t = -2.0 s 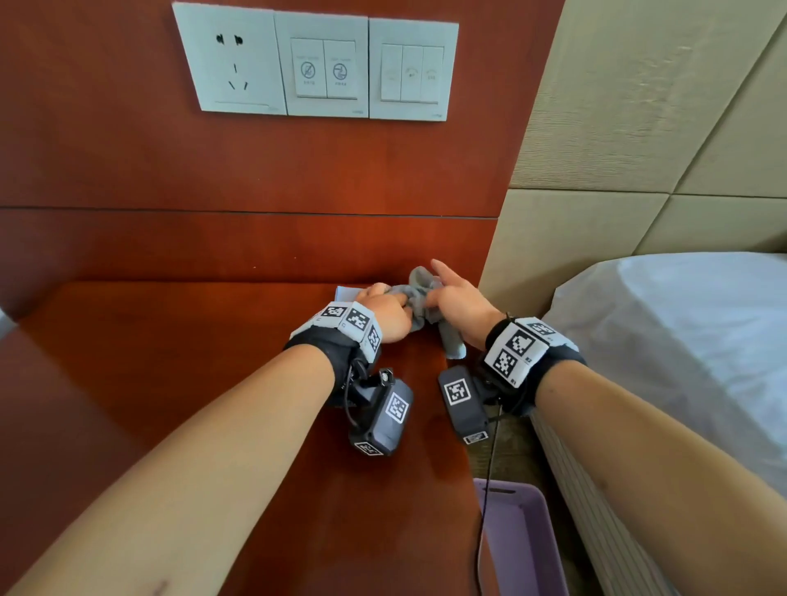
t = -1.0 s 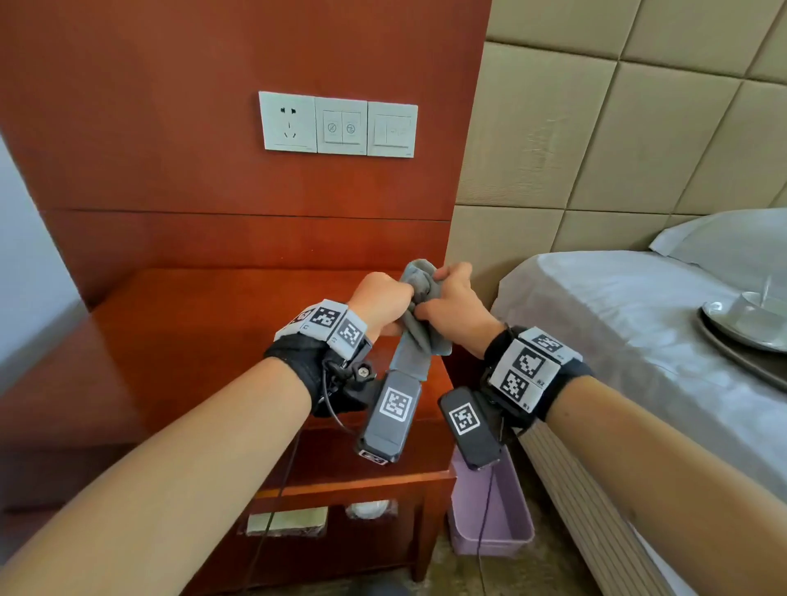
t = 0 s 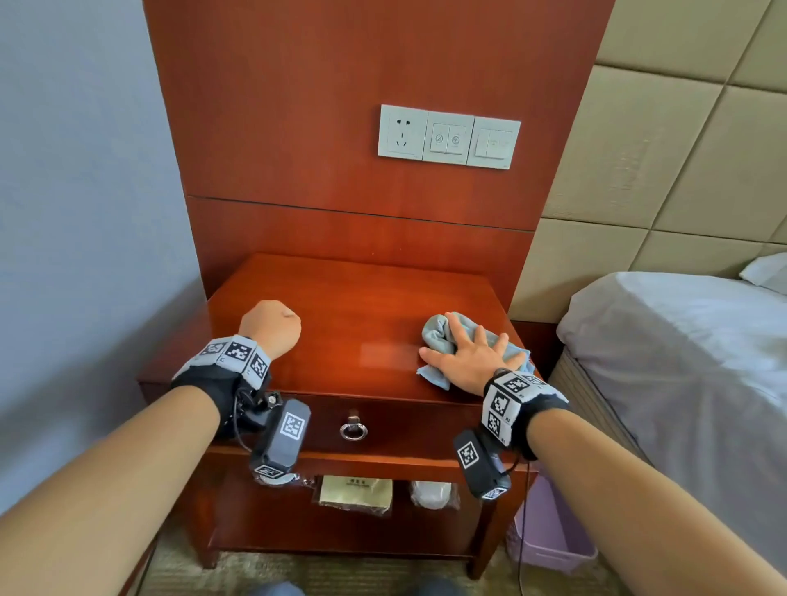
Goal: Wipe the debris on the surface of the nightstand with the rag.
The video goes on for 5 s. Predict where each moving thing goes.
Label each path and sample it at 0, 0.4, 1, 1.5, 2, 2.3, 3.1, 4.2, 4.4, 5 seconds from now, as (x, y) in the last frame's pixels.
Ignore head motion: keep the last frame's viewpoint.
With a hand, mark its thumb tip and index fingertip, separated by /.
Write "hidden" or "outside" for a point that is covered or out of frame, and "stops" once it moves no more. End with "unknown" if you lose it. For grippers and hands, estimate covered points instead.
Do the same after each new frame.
gray-blue rag: (465, 344) (496, 357) (230, 337) (386, 338) (219, 339) (196, 331) (484, 337) (212, 327) (226, 314) (437, 313)
left hand: (286, 316)/(293, 330) (201, 327)/(185, 334) (162, 334)/(169, 347) (165, 335)/(162, 351) (163, 311)/(178, 339) (133, 305)/(149, 339) (283, 303)/(253, 309) (145, 325)/(147, 336) (169, 310)/(170, 328) (257, 291)/(240, 304)
right hand: (421, 349)/(449, 313) (460, 362)/(483, 333) (182, 347)/(202, 322) (352, 339)/(367, 317) (160, 360)/(178, 325) (144, 345)/(165, 318) (452, 337)/(471, 320) (165, 340)/(186, 315) (184, 324)/(206, 303) (410, 314)/(427, 303)

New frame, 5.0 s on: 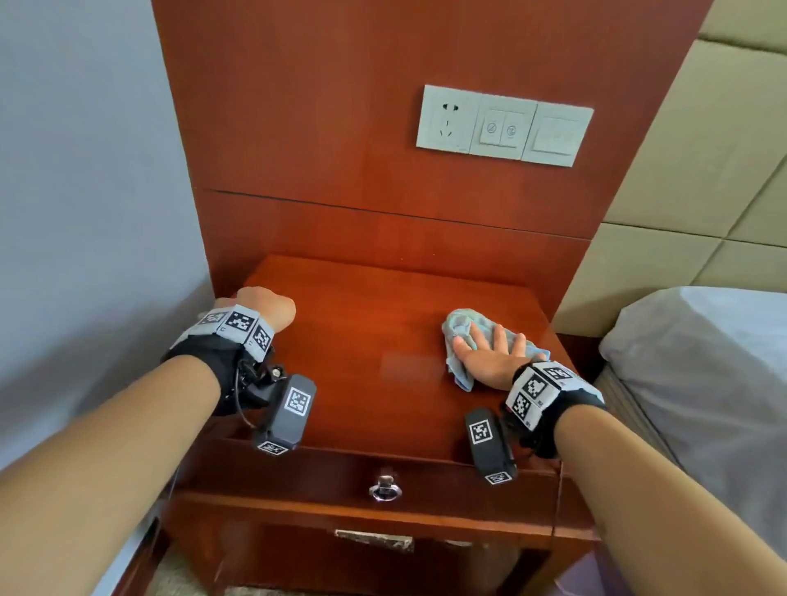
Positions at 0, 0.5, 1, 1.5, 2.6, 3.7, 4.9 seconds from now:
gray-blue rag: (483, 339) (535, 343) (486, 308) (282, 295) (334, 269) (525, 330) (484, 399)
left hand: (276, 309)/(257, 322) (335, 314)/(314, 317) (278, 284)/(266, 292) (221, 277)/(230, 285) (245, 247)/(251, 255) (447, 297)/(440, 297) (292, 327)/(293, 325)
right hand: (453, 341)/(470, 325) (515, 340)/(533, 329) (461, 308)/(484, 301) (243, 309)/(265, 289) (317, 272)/(328, 263) (515, 335)/(525, 321) (442, 398)/(460, 368)

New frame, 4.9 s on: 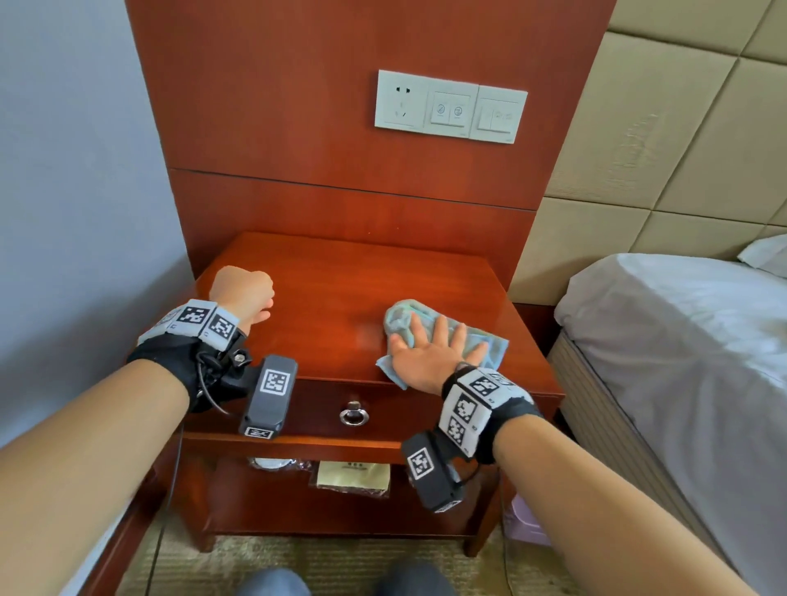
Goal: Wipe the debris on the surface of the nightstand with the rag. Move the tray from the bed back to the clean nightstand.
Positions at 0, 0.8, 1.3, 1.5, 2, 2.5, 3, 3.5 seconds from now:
gray-blue rag: (433, 337) (163, 337) (234, 340) (376, 324) (464, 315) (440, 321) (475, 316) (720, 333)
left hand: (262, 281)/(263, 283) (84, 295)/(89, 296) (171, 267)/(181, 269) (301, 257)/(305, 258) (456, 298)/(451, 279) (441, 305)/(437, 302) (478, 279)/(455, 305) (754, 288)/(720, 315)
right hand: (396, 335)/(414, 314) (117, 362)/(112, 334) (267, 342)/(222, 335) (403, 335)/(368, 320) (444, 328)/(463, 279) (405, 333)/(423, 300) (474, 317)/(463, 290) (734, 312)/(706, 309)

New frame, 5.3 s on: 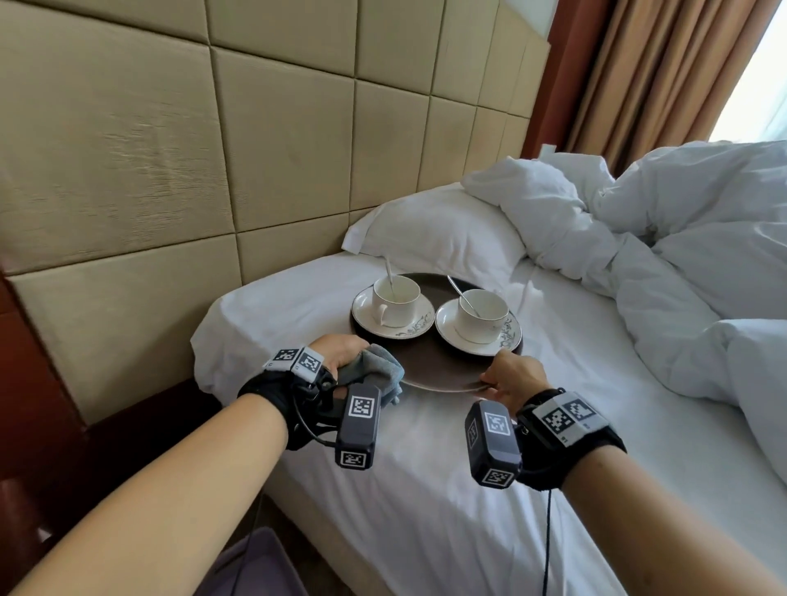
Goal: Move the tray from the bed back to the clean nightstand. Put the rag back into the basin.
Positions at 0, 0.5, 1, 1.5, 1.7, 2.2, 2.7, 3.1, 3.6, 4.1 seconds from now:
gray-blue rag: hidden (66, 466) hidden hidden hidden hidden hidden outside (230, 511) (259, 512)
round dark tray with teacups: hidden (197, 356) outside hidden outside outside outside outside outside hidden

